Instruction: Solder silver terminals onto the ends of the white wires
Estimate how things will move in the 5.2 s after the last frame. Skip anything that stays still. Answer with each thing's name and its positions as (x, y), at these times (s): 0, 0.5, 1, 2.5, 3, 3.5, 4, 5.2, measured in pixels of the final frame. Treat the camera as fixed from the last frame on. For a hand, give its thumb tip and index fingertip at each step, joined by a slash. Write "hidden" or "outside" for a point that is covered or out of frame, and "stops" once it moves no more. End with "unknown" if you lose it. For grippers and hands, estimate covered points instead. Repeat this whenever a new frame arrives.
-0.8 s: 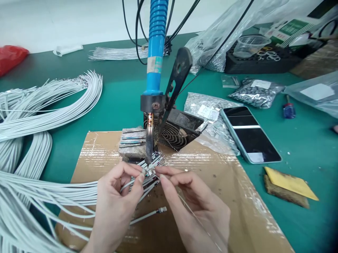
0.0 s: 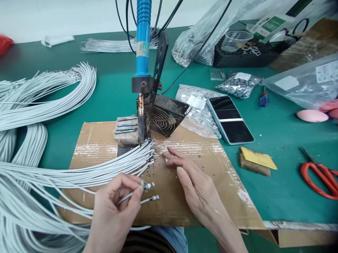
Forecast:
thin solder wire: (203, 199) (184, 195) (181, 194) (210, 195) (209, 193) (211, 192) (213, 195) (177, 203)
white wire: (126, 197) (128, 199) (132, 210) hidden hidden hidden hidden hidden
white wire with silver terminal: (144, 201) (144, 201) (146, 199) (115, 249) hidden hidden hidden hidden
white wire: hidden hidden hidden (114, 184) (130, 193) (130, 242) (127, 199) (123, 202)
silver terminal: hidden hidden hidden hidden (178, 160) (177, 160) (177, 172) (147, 197)
left hand: (145, 188)/(141, 193) (146, 189)/(142, 196) (142, 194)/(144, 202) unknown
right hand: (178, 167)/(167, 166) (166, 179)/(161, 188) (153, 175)/(156, 193) (189, 173)/(184, 192) (185, 173)/(182, 191) (180, 162)/(177, 158) (177, 172)/(179, 173) (144, 194)/(142, 198)

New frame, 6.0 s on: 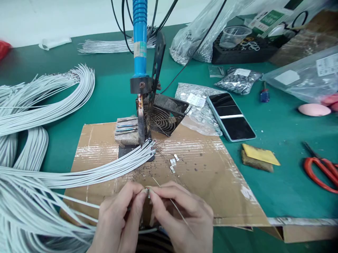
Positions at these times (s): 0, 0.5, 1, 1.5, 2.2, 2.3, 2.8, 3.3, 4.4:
thin solder wire: (175, 207) (175, 205) (177, 207) (188, 198) (175, 209) (166, 193) (184, 199) (189, 198) (179, 185)
white wire: (129, 204) (129, 207) (127, 202) (126, 196) (127, 197) (127, 197) (129, 197) (128, 196) (131, 184)
silver terminal: (149, 193) (146, 193) (149, 192) (156, 187) (149, 187) (149, 188) (153, 192) (156, 184) (155, 178)
left hand: (142, 193)/(146, 204) (139, 189)/(140, 199) (146, 189)/(141, 198) (147, 184)/(139, 193) (150, 185)/(140, 192) (151, 188)/(140, 194) (149, 188)/(143, 197) (147, 188)/(142, 196) (149, 181)/(145, 187)
right hand: (150, 192)/(145, 196) (143, 189)/(142, 194) (155, 195)/(145, 195) (155, 180)/(151, 181) (155, 193)/(144, 187) (163, 196)/(147, 186) (150, 187)/(145, 187) (154, 181)/(153, 186) (175, 173)/(158, 163)

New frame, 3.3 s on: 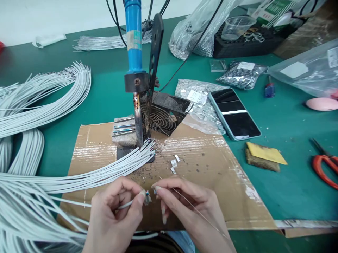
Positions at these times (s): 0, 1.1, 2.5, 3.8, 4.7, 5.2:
thin solder wire: (191, 205) (180, 190) (173, 179) (176, 176) stops
white wire: (126, 204) (128, 193) (122, 168) (122, 161) stops
silver terminal: (155, 190) (154, 183) (143, 156) (143, 148) stops
left hand: (146, 193)/(141, 202) (149, 186)/(144, 192) (137, 160)/(137, 165) (137, 152)/(136, 155) stops
right hand: (154, 186)/(152, 191) (175, 177)/(157, 166) (157, 163)/(160, 177) (157, 155)/(161, 168) (156, 154)/(160, 168) (155, 156)/(159, 170)

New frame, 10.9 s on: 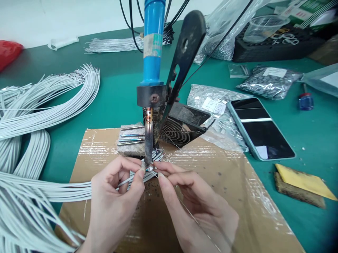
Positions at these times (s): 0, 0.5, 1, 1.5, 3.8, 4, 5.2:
thin solder wire: (190, 214) (190, 214) (190, 222) (192, 244) outside (237, 217) outside
white wire: (125, 181) (125, 181) (128, 205) (124, 240) hidden hidden hidden
silver terminal: (151, 168) (151, 168) (152, 186) (150, 209) hidden hidden hidden
white wire: hidden hidden hidden hidden (104, 194) (106, 200) (123, 235)
silver terminal: hidden hidden hidden (189, 176) (189, 176) (187, 174) (150, 228)
left hand: (143, 170)/(143, 177) (144, 170)/(143, 175) (148, 188)/(143, 194) (145, 217)/(143, 225) (92, 203)/(98, 199) unknown
right hand: (162, 177)/(163, 188) (160, 176)/(162, 189) (163, 181)/(159, 195) (155, 197)/(155, 220) (219, 199)/(209, 196) (192, 176)/(189, 178) (149, 225)/(142, 220)

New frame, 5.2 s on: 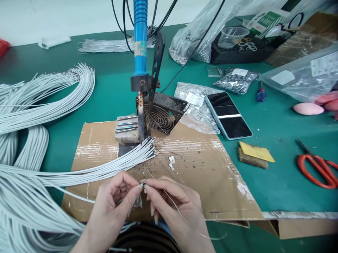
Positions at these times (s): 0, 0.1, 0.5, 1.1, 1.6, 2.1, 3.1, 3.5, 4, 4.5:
thin solder wire: (180, 212) (180, 212) (183, 211) (223, 197) (174, 205) (236, 193) (173, 208) (175, 200) (178, 202) (164, 202)
white wire: (124, 197) (124, 197) (128, 198) (123, 198) (120, 204) (117, 202) (120, 200) (123, 200) (125, 203) (121, 196)
silver terminal: (145, 188) (145, 187) (148, 190) (190, 175) (142, 189) (197, 166) (140, 190) (145, 197) (147, 198) (140, 186)
left hand: (143, 183)/(138, 195) (144, 183)/(138, 194) (137, 190)/(142, 196) (133, 190)/(138, 194) (141, 188)/(134, 203) (134, 185)/(129, 200) (144, 188)/(133, 200) (144, 193)/(136, 203) (141, 189)/(137, 206) (144, 181)/(136, 190)
right hand: (144, 187)/(139, 184) (145, 187)/(138, 183) (145, 188)/(142, 188) (179, 173)/(174, 175) (147, 188)/(138, 187) (188, 168)/(183, 168) (141, 188)/(134, 186) (142, 192)/(138, 197) (143, 194)/(140, 201) (145, 191)/(133, 186)

